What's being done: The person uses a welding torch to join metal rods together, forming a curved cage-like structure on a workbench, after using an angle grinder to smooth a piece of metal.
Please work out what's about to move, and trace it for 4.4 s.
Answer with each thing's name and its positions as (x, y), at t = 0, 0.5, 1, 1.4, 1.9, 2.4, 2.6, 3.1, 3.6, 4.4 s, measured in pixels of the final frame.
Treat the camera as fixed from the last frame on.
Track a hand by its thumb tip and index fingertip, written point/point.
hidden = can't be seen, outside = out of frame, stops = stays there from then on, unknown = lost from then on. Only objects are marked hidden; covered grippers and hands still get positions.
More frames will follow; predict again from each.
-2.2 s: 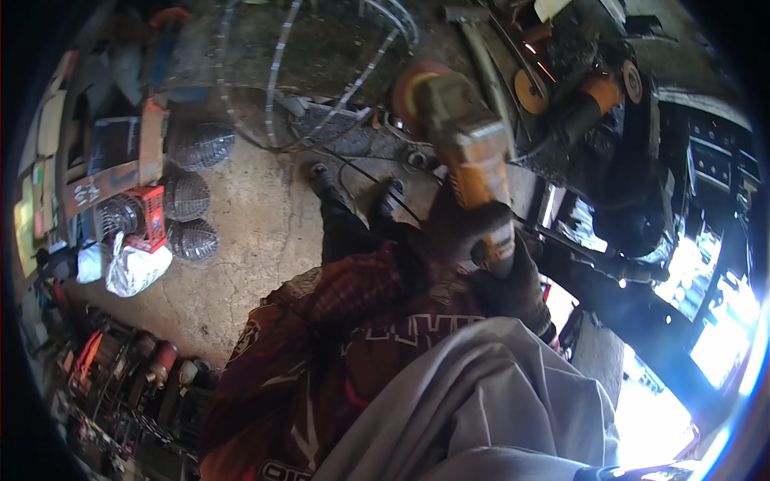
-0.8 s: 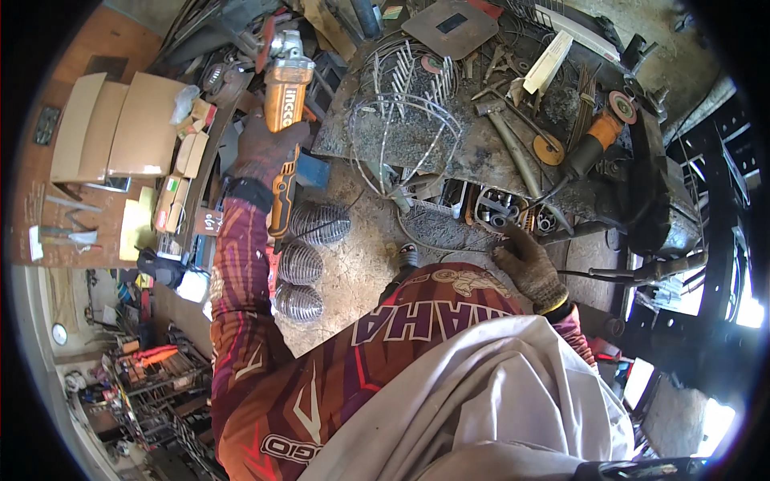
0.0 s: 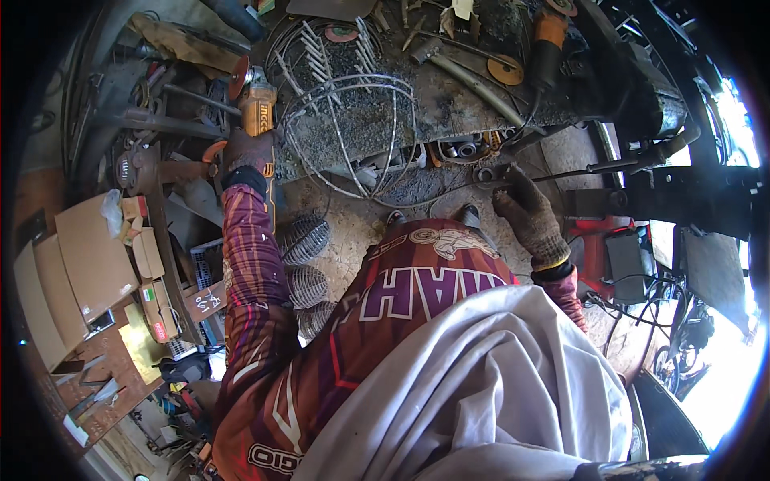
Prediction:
orange angle grinder with red disc: (257, 118) (253, 120) (247, 133) (290, 153) (458, 88) (435, 81) (434, 76) (455, 65) (439, 67) (467, 84)
metal-handled hammer: (469, 79) (469, 79) (469, 79) (469, 79) (468, 83) (442, 59) (431, 33) (453, 37) (478, 44) (478, 44)
left hand: (277, 135)/(255, 141) (263, 138)/(238, 143) (267, 149)/(242, 141) (339, 191)/(306, 166) (487, 113)/(465, 106) (469, 103)/(445, 98) (468, 99)/(445, 93) (486, 78)/(455, 75) (478, 78)/(452, 79) (505, 97)/(458, 78)
right hand: (499, 200)/(504, 177) (493, 189)/(501, 162) (485, 185)/(489, 156) (493, 184)/(488, 157) (478, 101)/(477, 75) (452, 81)/(449, 61) (435, 51)/(432, 37) (465, 187)/(476, 118) (481, 175)/(467, 127) (511, 165)/(496, 120)

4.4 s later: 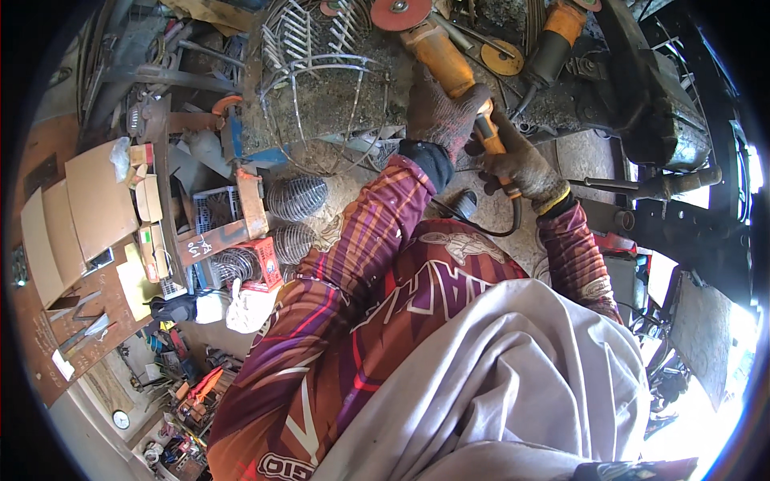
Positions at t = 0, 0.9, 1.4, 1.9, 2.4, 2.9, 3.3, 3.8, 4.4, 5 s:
left hand: (487, 88)/(442, 63) (430, 120)/(428, 113) (392, 85)/(387, 83) (406, 89)/(407, 81) (384, 92)/(383, 88) (391, 87)/(384, 66) (352, 80)/(346, 70) (381, 126)/(408, 91) (400, 171)/(396, 161) (391, 88)/(382, 76)
right hand: (482, 164)/(480, 112) (490, 150)/(492, 114) (491, 159)/(505, 123) (491, 160)/(506, 125) (491, 160)/(505, 123) (491, 160)/(503, 126) (491, 159)/(501, 128) (495, 159)/(505, 128) (501, 161)/(524, 132) (520, 168)/(545, 140)

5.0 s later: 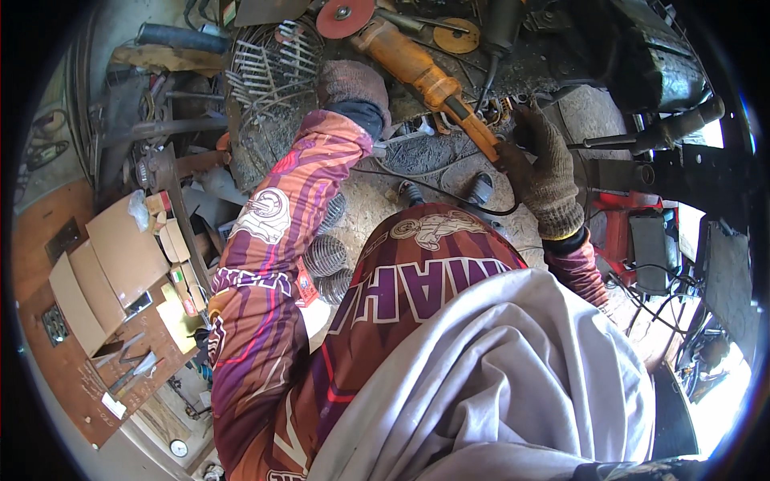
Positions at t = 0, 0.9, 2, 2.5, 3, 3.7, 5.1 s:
left hand: (361, 95)/(350, 86) (395, 183)/(396, 165) (276, 210)/(271, 194) (284, 167)/(283, 158) (237, 75)/(245, 70) (290, 27)/(288, 24) (212, 101)/(217, 105)
right hand: (504, 147)/(524, 110) (529, 140)/(553, 108) (370, 226)/(389, 199) (384, 237)/(395, 211) (371, 223)/(394, 204) (354, 235)/(380, 227) (392, 206)/(418, 188)

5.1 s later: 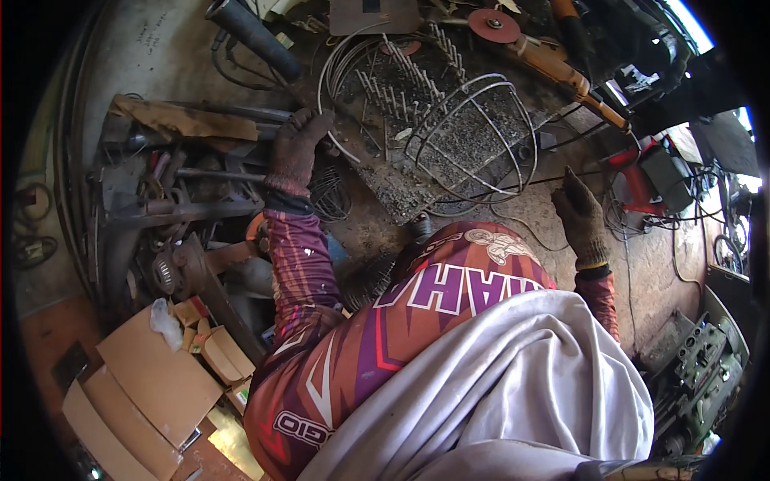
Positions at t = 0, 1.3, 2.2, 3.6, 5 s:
curved metal rod: (334, 142) (346, 50) (499, 96) (472, 121) (462, 130)
left hand: (328, 115)/(333, 122) (340, 68)/(331, 67) (440, 121)/(438, 108) (416, 174)/(405, 172) (422, 179)/(408, 174)
right hand: (555, 197)/(564, 176) (523, 231)/(539, 214) (551, 153)/(564, 116) (546, 123)/(546, 108) (527, 110)/(521, 95)

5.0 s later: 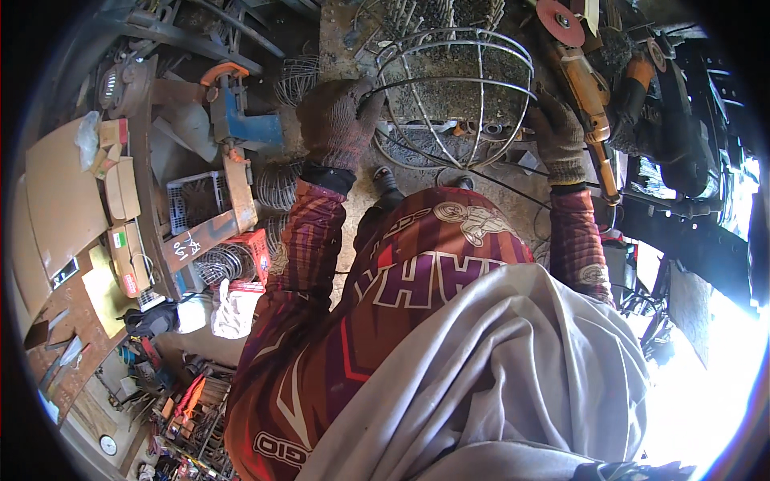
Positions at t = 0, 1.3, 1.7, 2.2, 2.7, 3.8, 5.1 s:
curved metal rod: (452, 79) (454, 56) (458, 56) (453, 58) stops
left hand: (379, 96)/(368, 84) (374, 84)/(365, 74) (370, 82)/(358, 74) (360, 86)/(361, 73) (374, 85)/(368, 72) (360, 88)/(351, 76) (368, 90)/(365, 76)
right hand: (530, 111)/(535, 96) (524, 95)/(524, 87) (545, 106)/(550, 90) (527, 98)/(528, 87) (528, 96)/(531, 85) (547, 104)/(554, 89) (529, 95)/(529, 85)

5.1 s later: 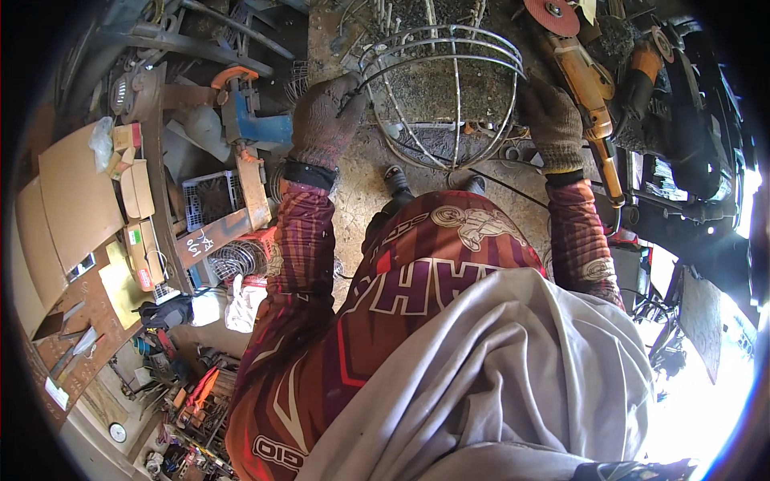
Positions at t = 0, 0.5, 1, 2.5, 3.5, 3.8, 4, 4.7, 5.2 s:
curved metal rod: (440, 57) (440, 59) (443, 57) (455, 66) (455, 64) (455, 64) (456, 63) (457, 75) (456, 78)
left hand: (358, 94)/(356, 80) (357, 91)/(350, 80) (358, 92)/(349, 82) (407, 73)/(409, 54) (406, 76)/(410, 56) (405, 74)/(410, 54) (404, 74)/(409, 53) (406, 81)/(412, 59) (402, 83)/(409, 64)

